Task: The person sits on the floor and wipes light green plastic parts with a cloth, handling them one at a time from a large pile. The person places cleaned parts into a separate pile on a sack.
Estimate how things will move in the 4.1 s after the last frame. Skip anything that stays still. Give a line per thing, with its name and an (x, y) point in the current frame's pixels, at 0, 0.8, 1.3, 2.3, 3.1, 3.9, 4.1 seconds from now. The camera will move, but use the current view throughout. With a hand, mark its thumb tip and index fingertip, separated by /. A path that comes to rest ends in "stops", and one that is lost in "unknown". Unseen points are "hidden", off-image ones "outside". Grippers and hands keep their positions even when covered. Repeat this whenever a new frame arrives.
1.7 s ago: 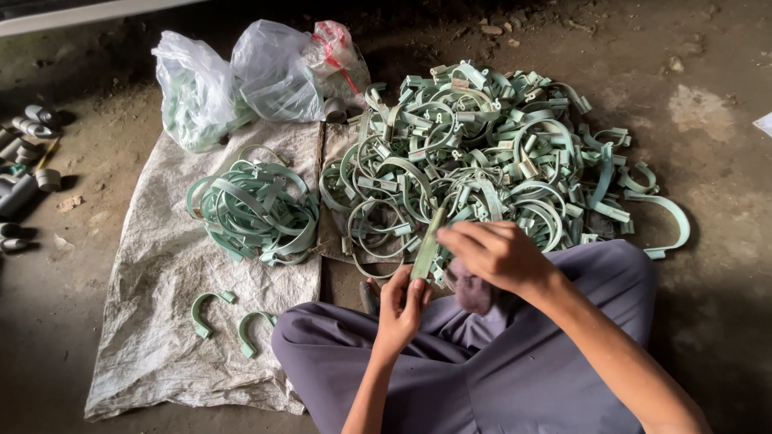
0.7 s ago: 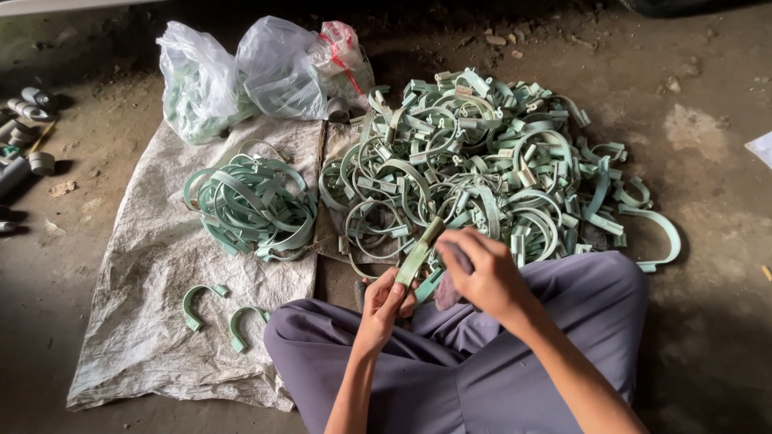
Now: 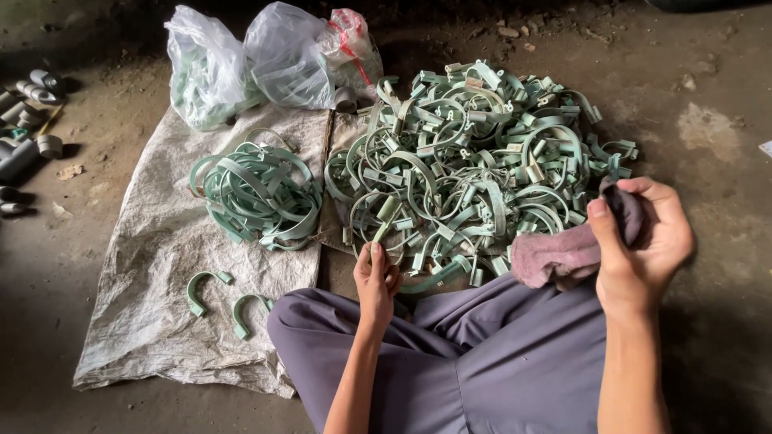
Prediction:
mauve wiping cloth: (577, 245) (438, 293) (442, 288) (459, 274) (429, 280) (457, 267) (491, 256)
light green curved plastic clamp: (384, 235) (390, 234) (394, 234) (403, 236) (409, 235) (422, 248) (419, 257)
left hand: (378, 245)/(378, 266) (389, 249)/(396, 262) (388, 248)/(394, 263) (397, 257)/(405, 249) (401, 264)/(414, 266) (428, 269)/(427, 265) (435, 274)/(434, 268)
right hand: (596, 201)/(623, 191) (401, 224)/(397, 225) (400, 227)/(398, 225) (434, 197)/(431, 193) (413, 253)/(409, 248) (443, 239)/(440, 237) (484, 202)/(480, 201)

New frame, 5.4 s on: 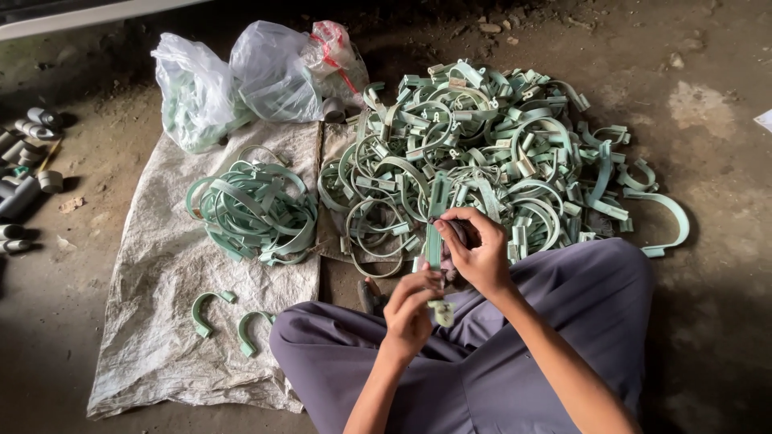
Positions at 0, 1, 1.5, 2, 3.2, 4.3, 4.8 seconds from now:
mauve wiping cloth: (457, 247) (449, 211) (428, 269) (430, 252) (471, 255) (438, 264) (425, 274)
light green curved plastic clamp: (434, 241) (418, 236) (408, 231) (394, 234) (255, 204) (269, 196) (269, 196)
left hand: (425, 291)/(445, 292) (402, 276)/(413, 296) (399, 283)/(412, 287) (380, 277)/(390, 291) (252, 212)/(231, 201) (388, 253)/(401, 252) (417, 263)/(391, 244)
right hand: (438, 221)/(443, 220) (430, 192)/(436, 187) (408, 241)/(406, 239) (432, 223)/(430, 216) (486, 226)/(487, 226) (462, 244)/(461, 251) (441, 237)/(424, 251)

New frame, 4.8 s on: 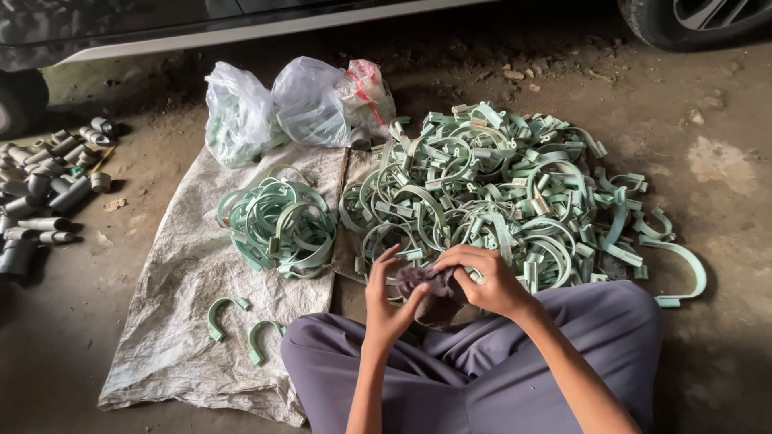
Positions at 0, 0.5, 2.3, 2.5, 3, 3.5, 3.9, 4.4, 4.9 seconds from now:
mauve wiping cloth: (434, 293) (439, 309) (579, 223) (618, 215) (567, 259) (531, 256) (509, 268) (459, 273) (423, 276)
light green curved plastic clamp: hidden hidden hidden hidden hidden (500, 248) (461, 248) (410, 237) (410, 243)
left hand: (428, 282)/(404, 262) (437, 299)/(433, 297) outside (478, 330)/(482, 330) (451, 274)/(439, 276) (489, 296)/(476, 254) (455, 286)/(459, 282) (408, 271)/(417, 265) (414, 282)/(417, 269)
right hand: (452, 260)/(435, 271) (435, 303)/(436, 301) (582, 169)/(589, 166) (616, 159)/(628, 162) (499, 253)/(512, 252) (506, 230)/(514, 241) (490, 234)/(492, 237) (449, 272)/(454, 258) (415, 271)/(410, 265)

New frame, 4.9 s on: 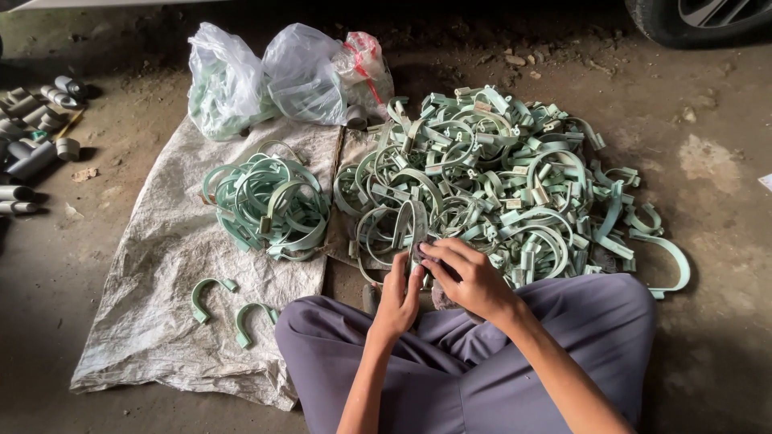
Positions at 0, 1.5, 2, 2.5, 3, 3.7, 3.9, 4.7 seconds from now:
mauve wiping cloth: (434, 265) (479, 283) (466, 280) (461, 288) (458, 294) (476, 297) (476, 293) (473, 303)
light green curved plastic clamp: (416, 229) (439, 238) (449, 237) (435, 240) (438, 242) (447, 245) stops
left hand: (420, 270)/(422, 257) (440, 281)/(441, 269) (444, 279)/(444, 271) (430, 275)/(437, 279) (430, 274)/(437, 278) (433, 284)/(438, 287) (439, 283)/(439, 291) (444, 279)/(432, 292)
right hand: (425, 259)/(420, 253) (450, 252)/(441, 250) (457, 238)/(453, 229) (438, 266)/(443, 251) (443, 272)/(441, 270) (454, 260)/(455, 259) (466, 247)/(464, 242) (455, 269)/(457, 263)

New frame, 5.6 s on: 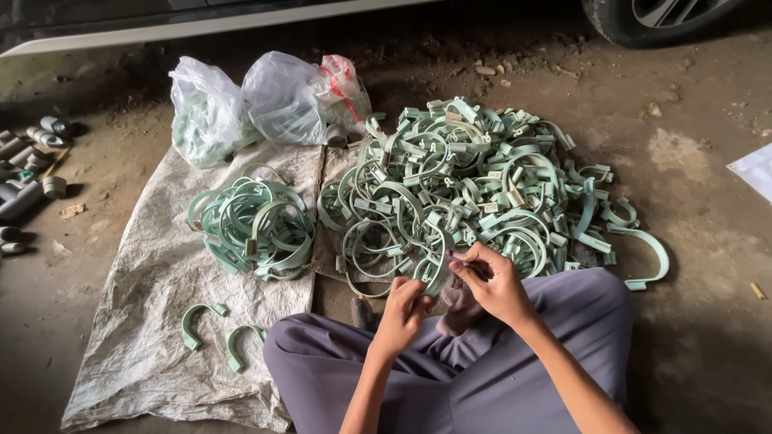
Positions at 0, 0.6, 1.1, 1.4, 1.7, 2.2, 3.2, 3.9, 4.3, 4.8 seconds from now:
mauve wiping cloth: (460, 301) (452, 299) (435, 286) (437, 286) (438, 290) (434, 299) (441, 277) (444, 312) (438, 301) (439, 310)
light green curved plastic clamp: (439, 259) (424, 255) stops
left hand: (430, 294)/(425, 304) (420, 282)/(430, 278) (415, 284)/(425, 278) (413, 286)/(422, 282) stops
right hand: (453, 263)/(456, 263) (448, 267)/(457, 261) (427, 267)/(436, 255) (427, 279)/(434, 262) (429, 273)/(435, 259) (438, 258)/(425, 267) (442, 273)/(447, 249) (443, 304)/(449, 283) (427, 281)/(434, 264) (429, 276)/(425, 274)

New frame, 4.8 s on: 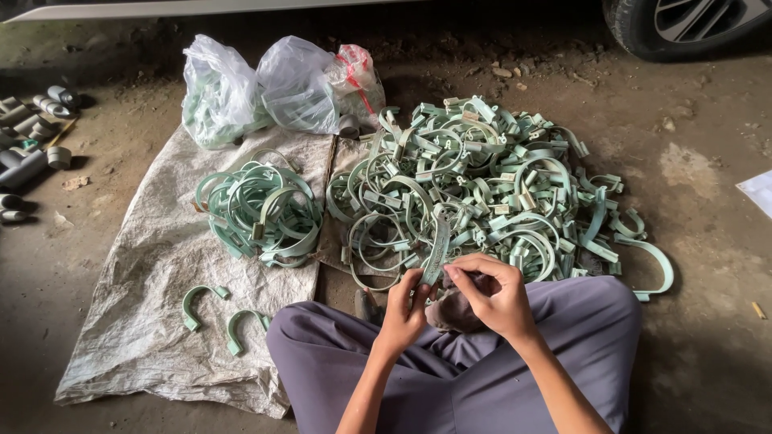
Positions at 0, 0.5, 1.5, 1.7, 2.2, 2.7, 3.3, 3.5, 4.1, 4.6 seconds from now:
mauve wiping cloth: (457, 306) (463, 290) (458, 293) (456, 298) (466, 295) (473, 292) (459, 302) (455, 305) (467, 292) (475, 285)
light green curved plastic clamp: (438, 248) (439, 248) (439, 250) (437, 249) (453, 249) (453, 253) (447, 251) (441, 251) (444, 256) (448, 252)
left hand: (427, 282)/(435, 281) (429, 284)/(436, 284) (426, 284)/(437, 283) (425, 284)/(436, 284) (435, 287)/(444, 278) (434, 287)/(443, 291) (434, 285)/(441, 292) (429, 283)/(437, 288) (428, 284)/(433, 296) (431, 286)/(433, 297)
right hand: (448, 272)/(445, 270) (451, 260)/(450, 258) (439, 263)/(437, 261) (445, 262)/(443, 261) (456, 256)/(454, 255) (466, 252)/(465, 250) (449, 261)/(455, 255) (443, 270)/(436, 269) (451, 257)/(445, 255) (481, 248)/(484, 230)

